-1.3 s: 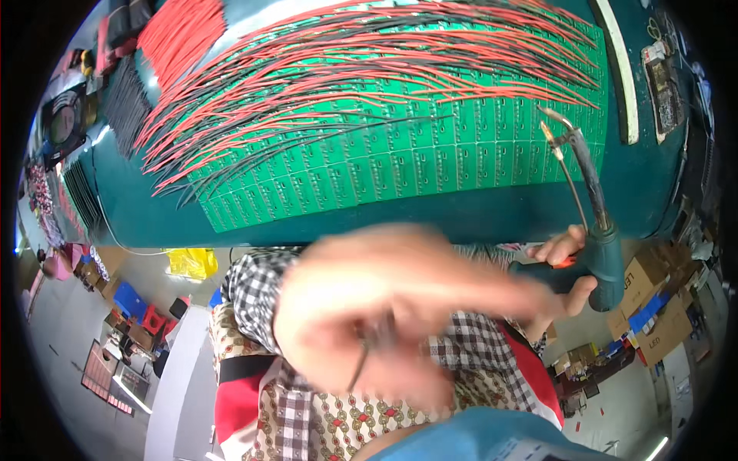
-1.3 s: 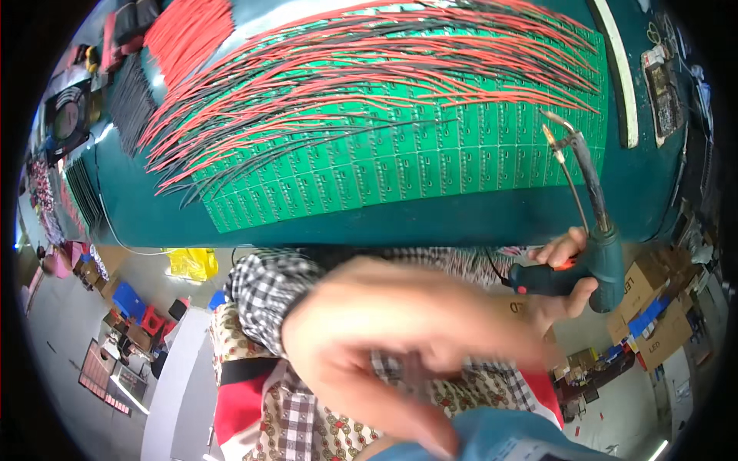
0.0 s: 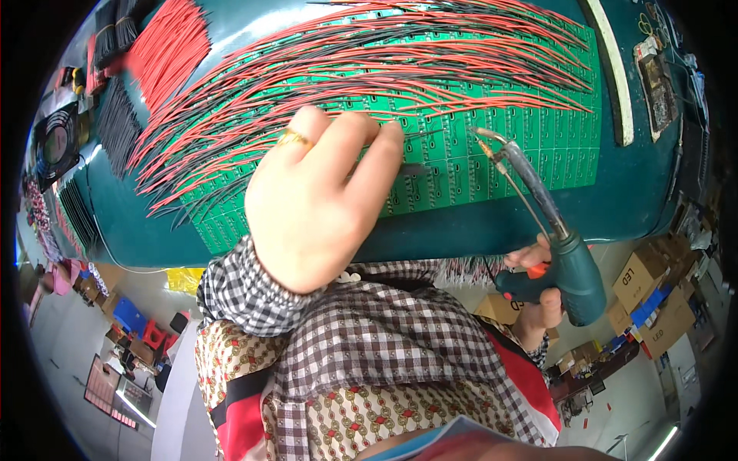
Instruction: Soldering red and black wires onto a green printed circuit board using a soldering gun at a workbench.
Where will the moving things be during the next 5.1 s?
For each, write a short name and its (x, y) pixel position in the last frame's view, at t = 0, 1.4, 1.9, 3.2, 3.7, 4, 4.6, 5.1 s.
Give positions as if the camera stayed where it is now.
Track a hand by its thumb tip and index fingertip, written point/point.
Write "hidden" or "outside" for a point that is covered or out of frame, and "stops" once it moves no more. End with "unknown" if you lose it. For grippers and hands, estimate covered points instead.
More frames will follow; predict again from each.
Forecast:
teal soldering gun: (566, 250) (555, 246) (565, 251) (590, 244) (587, 240) (573, 240) (568, 239) (583, 237)
small bunch of black wires: (408, 169) hidden (416, 164) (421, 148) stops
right hand: (550, 302)/(538, 231) (537, 297)/(533, 228) (539, 303)/(534, 238) (575, 307)/(561, 224) (575, 290)/(559, 223) (561, 289)/(549, 222) (548, 292)/(545, 233) (570, 287)/(551, 221)

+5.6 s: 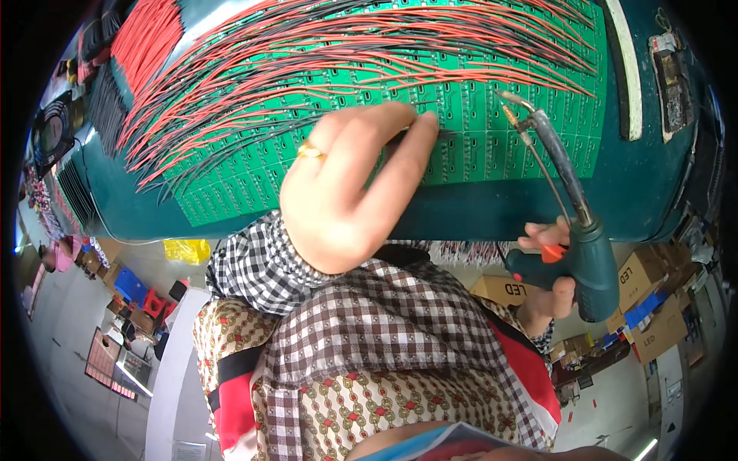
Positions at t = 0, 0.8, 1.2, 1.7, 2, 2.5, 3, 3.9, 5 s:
teal soldering gun: (588, 237) (579, 237) (570, 231) (566, 230) (576, 231) (594, 236) (568, 241) (556, 232) (587, 244)
small bunch of black wires: (400, 139) (409, 122) (408, 122) (410, 121) (409, 121) (410, 127) (371, 123) (387, 121) (412, 114)
left hand: (392, 153)/(420, 109) (406, 122)/(438, 103) (414, 134)/(436, 102) (413, 136)/(435, 101) (403, 126)/(436, 104) (420, 148)/(445, 107) (378, 134)/(399, 96) (382, 127)/(414, 102) (417, 132)/(444, 91)
right hand: (565, 299)/(555, 215) (558, 288)/(552, 214) (549, 288)/(546, 210) (542, 287)/(542, 211) (551, 287)/(550, 207) (574, 287)/(563, 211) (541, 295)/(537, 215) (532, 289)/(534, 211) (564, 290)/(556, 218)

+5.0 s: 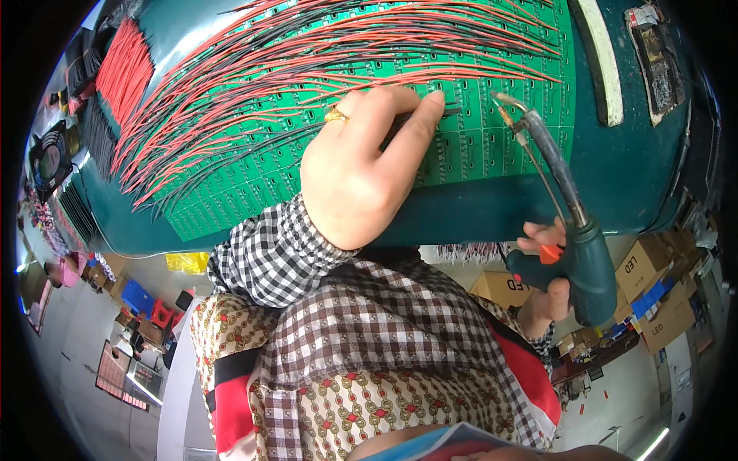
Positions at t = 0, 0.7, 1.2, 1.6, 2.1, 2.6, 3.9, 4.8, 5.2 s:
teal soldering gun: (585, 239) (573, 232) (565, 227) (577, 233) (580, 235) (573, 246) (571, 234) (559, 228) (573, 231)
left hand: (408, 136)/(431, 95) (401, 129)/(434, 101) (399, 131)/(431, 102) (408, 134)/(434, 101) (399, 124)/(432, 98) (391, 139)/(415, 98) unknown

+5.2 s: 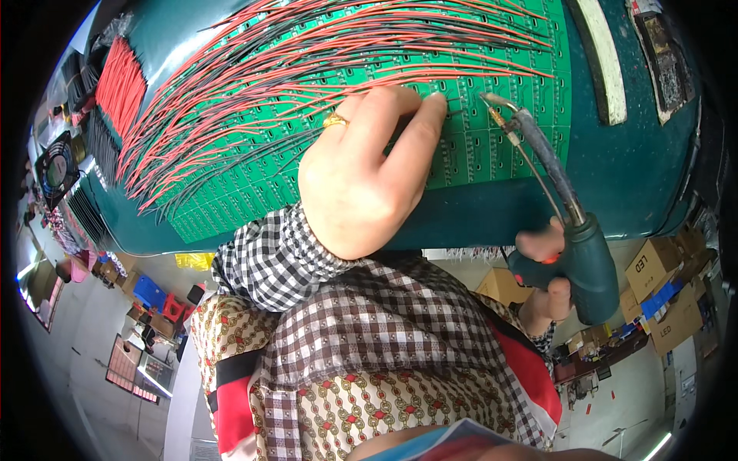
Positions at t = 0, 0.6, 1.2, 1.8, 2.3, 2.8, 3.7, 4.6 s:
teal soldering gun: (582, 235) (593, 245) (586, 247) (569, 237) (565, 235) (577, 238) (576, 250) (565, 237)
small bunch of black wires: (405, 121) (388, 115) (409, 117) (414, 115) (411, 115) (411, 114) (412, 111) (418, 109)
left hand: (396, 130)/(431, 101) (390, 142)/(418, 95) (412, 132)/(437, 97) (417, 130)/(440, 101) (406, 127)/(437, 103) unknown
right hand: (548, 299)/(545, 217) (568, 309)/(560, 222) (558, 318)/(556, 233) (538, 294)/(546, 216) (535, 289)/(541, 214) (546, 296)/(544, 217) (545, 297)/(548, 223) (535, 296)/(545, 216)

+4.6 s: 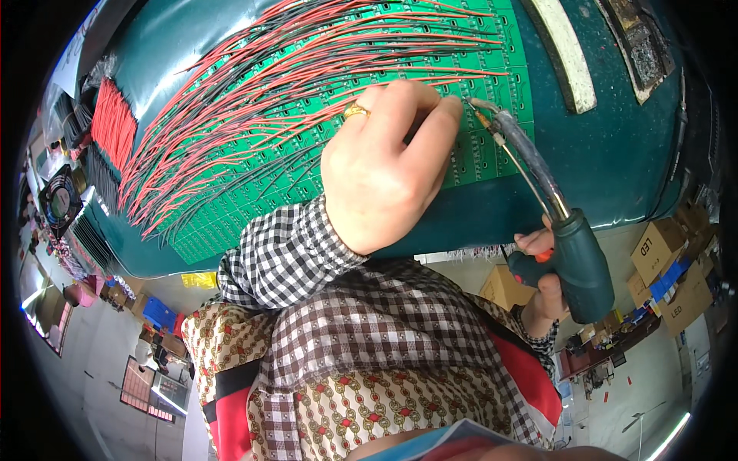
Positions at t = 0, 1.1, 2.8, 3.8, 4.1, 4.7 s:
teal soldering gun: (571, 230) (573, 232) (579, 229) (642, 196) (657, 175) (673, 183)
small bunch of black wires: (417, 120) (417, 119) (420, 117) (424, 88) stops
left hand: (426, 122)/(451, 104) (425, 124)/(450, 103) (426, 120)/(453, 101) (370, 163)/(408, 136) (366, 151)/(369, 128) (151, 113)/(143, 99)
right hand: (546, 291)/(549, 211) (550, 289)/(547, 210) (555, 289)/(546, 208) (640, 239)/(619, 167) (653, 211)/(634, 151) (675, 196)/(663, 157)

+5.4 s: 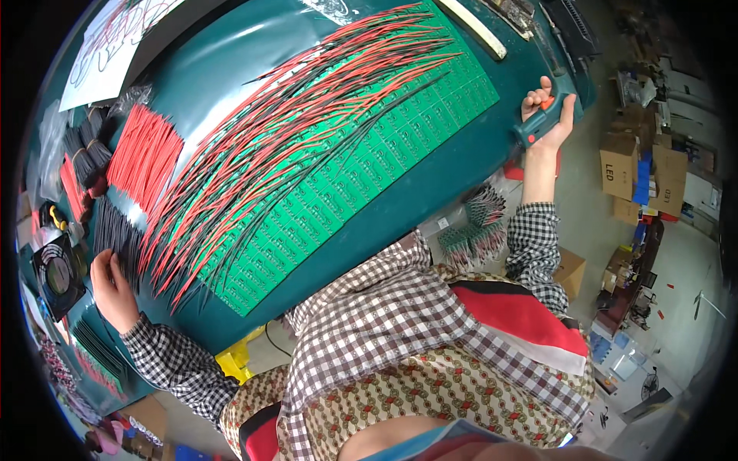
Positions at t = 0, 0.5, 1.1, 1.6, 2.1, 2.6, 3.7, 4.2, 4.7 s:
teal soldering gun: (562, 86) (569, 79) (562, 54) (559, 57) (535, 73) (510, 91) (488, 97) (489, 100) (503, 88)
small bunch of black wires: (112, 244) (76, 190) (204, 84) (366, 38) (331, 55) (323, 64) hidden hidden hidden
left hand: (110, 257)/(106, 253) (72, 222)/(76, 184) (266, 51)/outside (337, 55)/(355, 23) (329, 62)/(334, 27) (324, 71)/(331, 39) unknown
right hand: (575, 98)/(540, 79) (585, 97)/(542, 71) (584, 80)/(533, 50) (588, 88)/(522, 57) (560, 113)/(502, 86) (524, 131)/(482, 106) (491, 135)/(464, 111) (491, 140)/(464, 117) (524, 136)/(476, 105)

